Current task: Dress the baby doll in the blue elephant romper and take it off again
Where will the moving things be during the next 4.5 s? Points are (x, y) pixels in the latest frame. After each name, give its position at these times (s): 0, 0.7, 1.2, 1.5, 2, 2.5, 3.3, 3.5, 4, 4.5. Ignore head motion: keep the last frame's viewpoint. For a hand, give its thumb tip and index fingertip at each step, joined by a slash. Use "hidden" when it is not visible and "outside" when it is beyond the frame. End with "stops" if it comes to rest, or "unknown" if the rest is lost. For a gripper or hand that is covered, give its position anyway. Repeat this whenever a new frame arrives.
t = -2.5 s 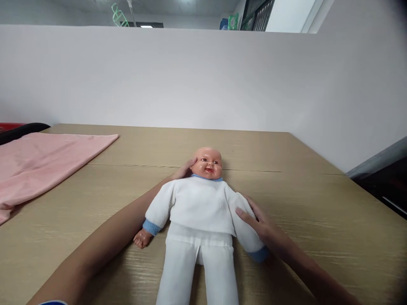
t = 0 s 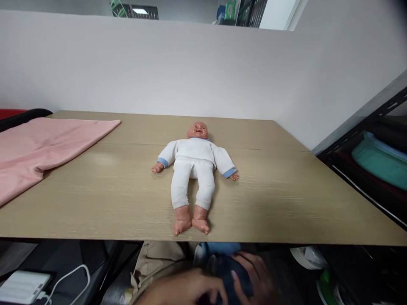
blue elephant romper: (219, 258) (224, 273) (226, 285) (216, 286) (208, 257) (201, 251) (194, 259) (196, 255) (197, 249) (190, 236)

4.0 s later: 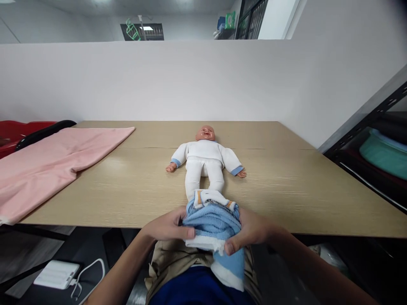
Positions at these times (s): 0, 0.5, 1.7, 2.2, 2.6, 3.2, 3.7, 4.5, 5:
blue elephant romper: (214, 227) (206, 220) (201, 202) (202, 195) (202, 191) (211, 199) (217, 199) (216, 197) (217, 191)
left hand: (198, 238)/(213, 231) (196, 213)/(196, 211) (189, 199)/(189, 185) (186, 195)/(191, 190) (185, 188)/(186, 189) (212, 192)/(212, 168) (218, 198)/(218, 194) (204, 205)/(204, 199) (220, 191)/(219, 190)
right hand: (228, 258)/(199, 210) (207, 211)/(204, 202) (205, 201)/(199, 188) (208, 199)/(205, 193) (206, 199)/(208, 190) (220, 177)/(218, 180) (225, 198)/(218, 195) (228, 197)/(213, 190) (234, 187)/(231, 182)

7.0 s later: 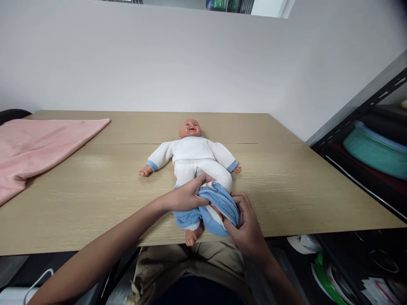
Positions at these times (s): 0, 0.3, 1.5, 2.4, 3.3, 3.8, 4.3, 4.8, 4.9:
blue elephant romper: (212, 206) (212, 205) (207, 191) (200, 192) (194, 171) (197, 174) (198, 176) (195, 172) (196, 173)
left hand: (209, 202)/(216, 187) (207, 203)/(216, 187) (211, 199)/(211, 185) (181, 191)/(180, 186) (175, 159)/(178, 159) unknown
right hand: (225, 213)/(225, 207) (225, 214)/(223, 204) (225, 204)/(218, 189) (216, 177)/(221, 178) (209, 158)/(212, 160) (212, 159)/(208, 156) (219, 156)/(218, 159) (205, 147)/(208, 149) (206, 148)/(211, 155)

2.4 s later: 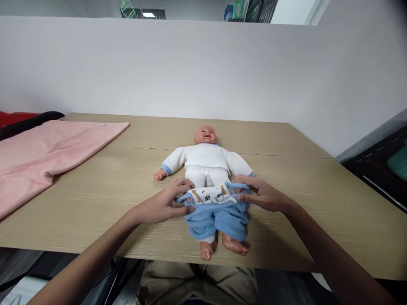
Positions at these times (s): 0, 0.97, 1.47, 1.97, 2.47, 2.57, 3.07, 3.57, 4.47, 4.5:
blue elephant romper: (215, 208) (208, 183) (210, 185) (212, 189) (209, 184) (210, 184) (210, 183) (210, 176) (206, 174) (206, 175)
left hand: (195, 205)/(194, 199) (190, 169)/(191, 168) unknown
right hand: (234, 194)/(238, 194) (225, 169)/(227, 172) (228, 171)/(223, 166) (236, 168)/(234, 171) (221, 158)/(224, 161) (222, 160)/(227, 166) (229, 157)/(227, 163) (193, 143)/(188, 143) (193, 148)/(183, 147) (193, 149)/(183, 148)

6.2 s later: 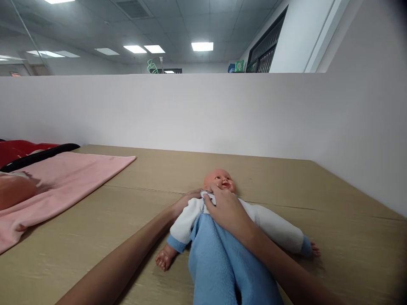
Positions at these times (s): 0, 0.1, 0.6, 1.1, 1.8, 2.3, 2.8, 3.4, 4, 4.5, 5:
baby doll in white clothes: (224, 232) (225, 232) (232, 228) (232, 228) (233, 234) (234, 236) (233, 237) (232, 236) (231, 238) (229, 235) (229, 234)
blue elephant romper: (226, 258) (228, 258) (238, 253) (235, 253) (236, 263) (237, 265) (238, 267) (236, 266) (235, 269) (234, 266) (241, 264)
right hand: (207, 193)/(208, 194) (212, 194)/(213, 194) (226, 196)/(227, 197) (259, 214)/(260, 218) (306, 245)/(306, 226) (269, 219)/(272, 202) (275, 224)/(270, 227) (276, 214)/(272, 220) unknown

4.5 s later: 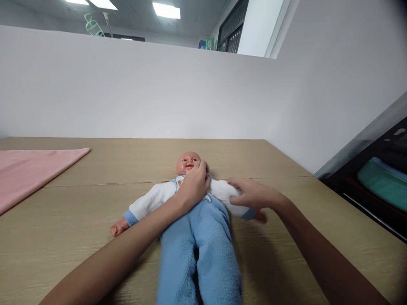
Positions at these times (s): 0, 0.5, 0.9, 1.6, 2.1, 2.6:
blue elephant romper: (197, 234) (201, 231) (200, 231) (207, 227) (207, 226) (205, 232)
left hand: (204, 176)/(209, 174) (209, 181)/(209, 177) (174, 204)/(170, 206) (172, 207)/(170, 212) (185, 190)/(190, 185) (227, 196)/(229, 182)
right hand: (228, 198)/(221, 189) (233, 195)/(227, 185) (220, 203)/(222, 206) (221, 194)/(223, 195) (224, 201)/(230, 207) (229, 214)/(237, 218)

